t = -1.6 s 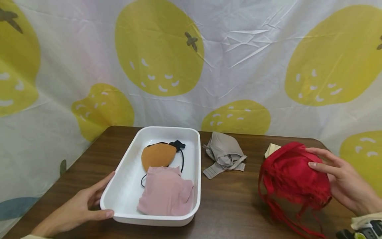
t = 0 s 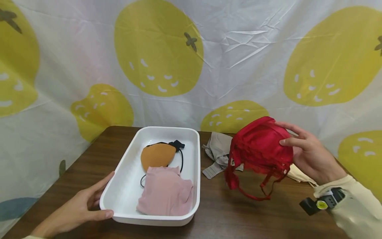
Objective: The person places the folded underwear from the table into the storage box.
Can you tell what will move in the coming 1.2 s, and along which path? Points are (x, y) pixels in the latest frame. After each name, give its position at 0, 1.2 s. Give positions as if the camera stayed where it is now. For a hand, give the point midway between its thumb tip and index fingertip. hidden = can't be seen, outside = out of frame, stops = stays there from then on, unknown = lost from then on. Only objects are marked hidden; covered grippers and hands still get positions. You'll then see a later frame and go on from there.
red bra: (261, 147) (228, 131)
right hand: (274, 131) (243, 113)

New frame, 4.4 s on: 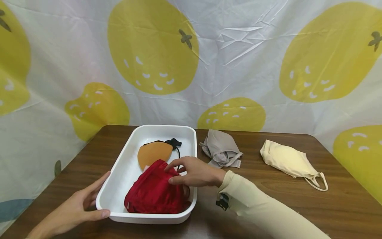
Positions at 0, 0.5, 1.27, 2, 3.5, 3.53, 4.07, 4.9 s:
right hand: (170, 174) (179, 160) (215, 131) (231, 138) (226, 136) (226, 136) (227, 135) (229, 131)

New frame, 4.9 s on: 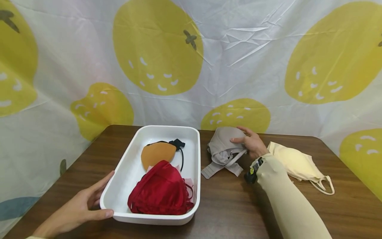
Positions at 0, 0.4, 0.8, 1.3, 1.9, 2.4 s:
gray bra: (226, 147) (228, 144) (227, 141) (226, 140) (223, 136) (220, 135)
right hand: (233, 132) (235, 130) (235, 127) (234, 125) (231, 121) (228, 119)

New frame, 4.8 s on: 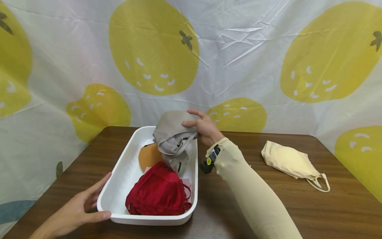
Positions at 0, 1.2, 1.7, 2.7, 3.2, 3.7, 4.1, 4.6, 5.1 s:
gray bra: (175, 135) (157, 148) (157, 150) (155, 151) stops
right hand: (187, 117) (168, 130) (169, 133) (169, 137) (167, 140) (167, 137) (171, 132) (182, 129) (208, 129)

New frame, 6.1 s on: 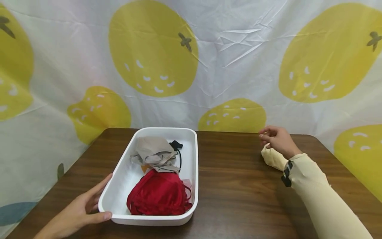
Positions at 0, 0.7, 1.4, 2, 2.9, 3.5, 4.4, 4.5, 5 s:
cream bra: (276, 158) (276, 158) (276, 158) (284, 158) (284, 159) (280, 156) (262, 142) (260, 141) (252, 136)
right hand: (256, 134) (281, 139) (293, 147) (290, 150) (287, 148) (285, 145) (271, 132) (269, 131) (259, 126)

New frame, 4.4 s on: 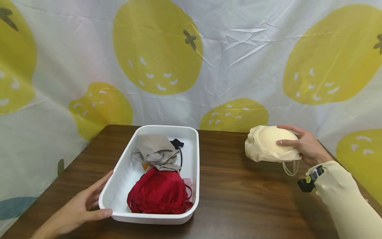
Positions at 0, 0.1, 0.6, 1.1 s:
cream bra: (272, 143) (270, 142) (261, 136) (247, 136)
right hand: (274, 134) (272, 133) (262, 126) (249, 125)

